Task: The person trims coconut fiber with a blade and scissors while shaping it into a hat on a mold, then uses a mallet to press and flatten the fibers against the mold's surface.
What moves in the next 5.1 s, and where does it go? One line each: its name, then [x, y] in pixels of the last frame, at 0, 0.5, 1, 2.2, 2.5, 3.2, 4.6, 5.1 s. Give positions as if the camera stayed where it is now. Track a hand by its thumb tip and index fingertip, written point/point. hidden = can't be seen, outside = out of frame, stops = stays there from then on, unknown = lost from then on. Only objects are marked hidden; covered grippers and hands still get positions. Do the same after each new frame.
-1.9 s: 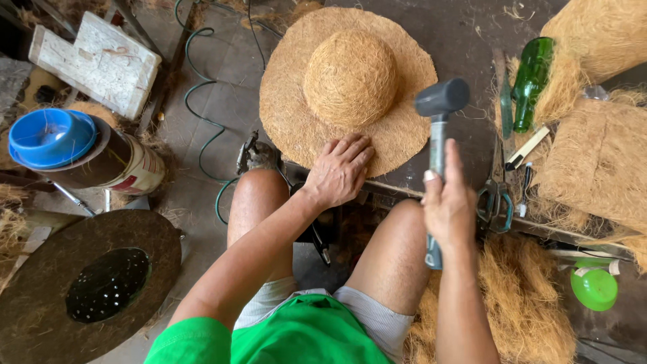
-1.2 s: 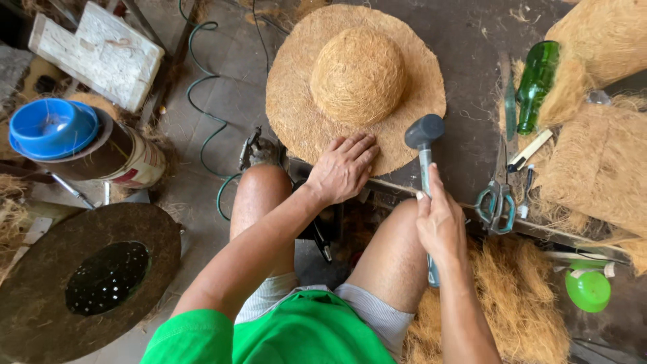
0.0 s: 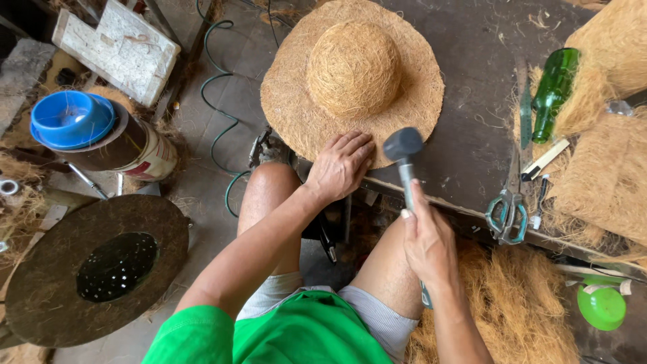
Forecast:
wide-brimmed coconut fiber hat: [353, 83] [365, 89] [366, 86] [373, 90] [373, 89] [375, 94] [393, 78] [452, 65]
rubber mallet: [410, 192] [440, 183] [427, 196] [459, 172] [465, 178] [480, 161] [487, 168] [487, 168]
green glass bottle: [554, 91] [554, 91] [554, 91] [554, 91] [554, 91] [554, 91] [554, 91] [569, 83]
left hand: [372, 159]/[375, 142] [355, 166]/[364, 155] [388, 166]/[389, 141] [393, 198]/[405, 146] [384, 200]/[405, 150] [383, 181]/[382, 162] [344, 97]/[364, 80] [412, 76]/[438, 58]
right hand: [413, 209]/[413, 176] [439, 202]/[448, 167] [429, 212]/[434, 178] [455, 189]/[463, 153] [466, 189]/[475, 155] [470, 179]/[486, 148] [426, 149]/[411, 133] [539, 122]/[546, 114]

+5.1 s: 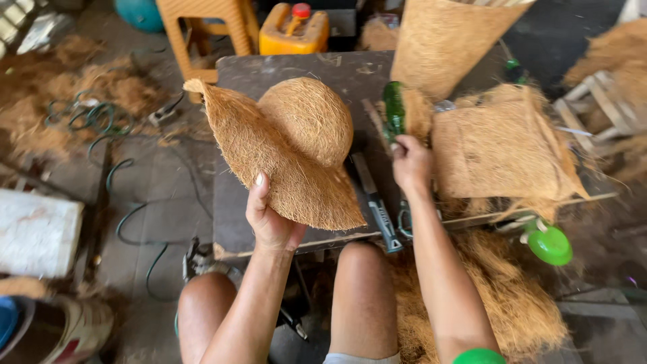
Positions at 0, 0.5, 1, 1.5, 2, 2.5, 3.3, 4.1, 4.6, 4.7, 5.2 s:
wide-brimmed coconut fiber hat: [285, 150] [317, 131] [277, 181] [254, 216] [250, 220] [250, 217] [245, 206] [216, 157] [238, 206] [240, 219] [237, 220]
green glass bottle: [394, 113] [398, 113] [369, 148] [292, 187] [278, 207] [283, 217] [322, 202] [298, 171] [319, 176] [318, 183] [284, 196]
left hand: [255, 171]/[276, 146] [292, 156]/[309, 129] [258, 213]/[252, 195] [240, 250]/[232, 241] [231, 260]/[216, 250] [279, 251]/[217, 200] [262, 225]/[217, 167] [254, 224]/[142, 232] [262, 226]/[209, 160] [260, 226]/[213, 161] [247, 221]/[188, 179]
right hand: [394, 146]/[395, 138] [385, 138]/[394, 127] [369, 201]/[388, 182] [321, 204]/[318, 216] [310, 212]/[306, 230] [310, 237]/[313, 217] [332, 228]/[312, 231] [294, 233]/[312, 196] [328, 206]/[326, 206] [327, 210]/[325, 212] [297, 230]/[306, 214]

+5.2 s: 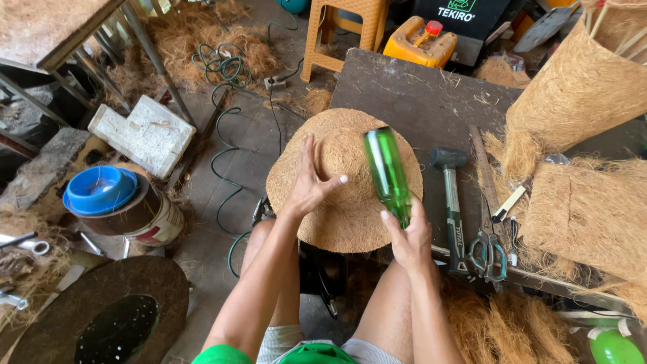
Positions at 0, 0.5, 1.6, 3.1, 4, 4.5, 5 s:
wide-brimmed coconut fiber hat: [344, 179] [336, 180] [334, 181] [350, 178] [362, 128] [350, 139] [357, 171]
green glass bottle: [388, 175] [341, 170] [308, 210] [429, 172] [527, 128] [485, 140] [498, 165]
left hand: [356, 181]/[316, 131] [350, 207]/[306, 153] [338, 216]/[294, 182] [374, 187]/[366, 133] [362, 210]/[313, 165] [347, 186]/[320, 121] [363, 186]/[364, 128]
right hand: [389, 209]/[398, 200] [370, 205]/[387, 191] [373, 230]/[381, 209] [436, 198]/[444, 195] [448, 171]/[476, 159] [446, 175]/[456, 177] [490, 192]/[508, 185]

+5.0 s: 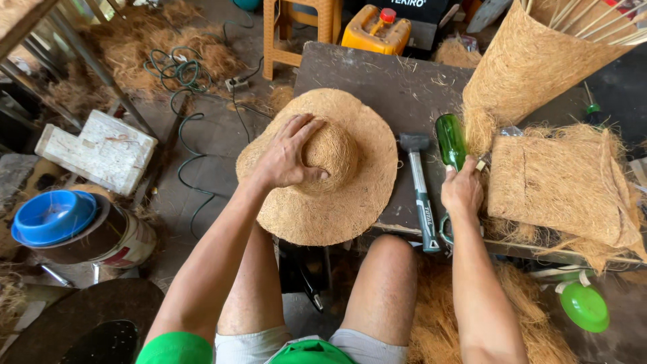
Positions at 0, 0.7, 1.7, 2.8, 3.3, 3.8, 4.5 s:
wide-brimmed coconut fiber hat: [319, 165] [317, 172] [371, 155] [367, 161] [367, 158] [362, 158] [337, 111]
green glass bottle: [452, 144] [449, 143] [484, 180] stops
teal-handled scissors: [447, 226] hidden [473, 239] [451, 194] [457, 193] [466, 187] [398, 215]
left hand: [327, 179]/[322, 121] [348, 174]/[330, 125] [383, 162]/[370, 101] [375, 173]/[355, 107] [370, 183]/[358, 114] [364, 185]/[349, 116] [332, 134]/[274, 84]
right hand: [452, 170]/[467, 162] [433, 178]/[454, 167] [464, 261]/[478, 246] [449, 216]/[461, 201] [453, 206]/[459, 192] [455, 206]/[467, 192] [385, 233]/[390, 216]

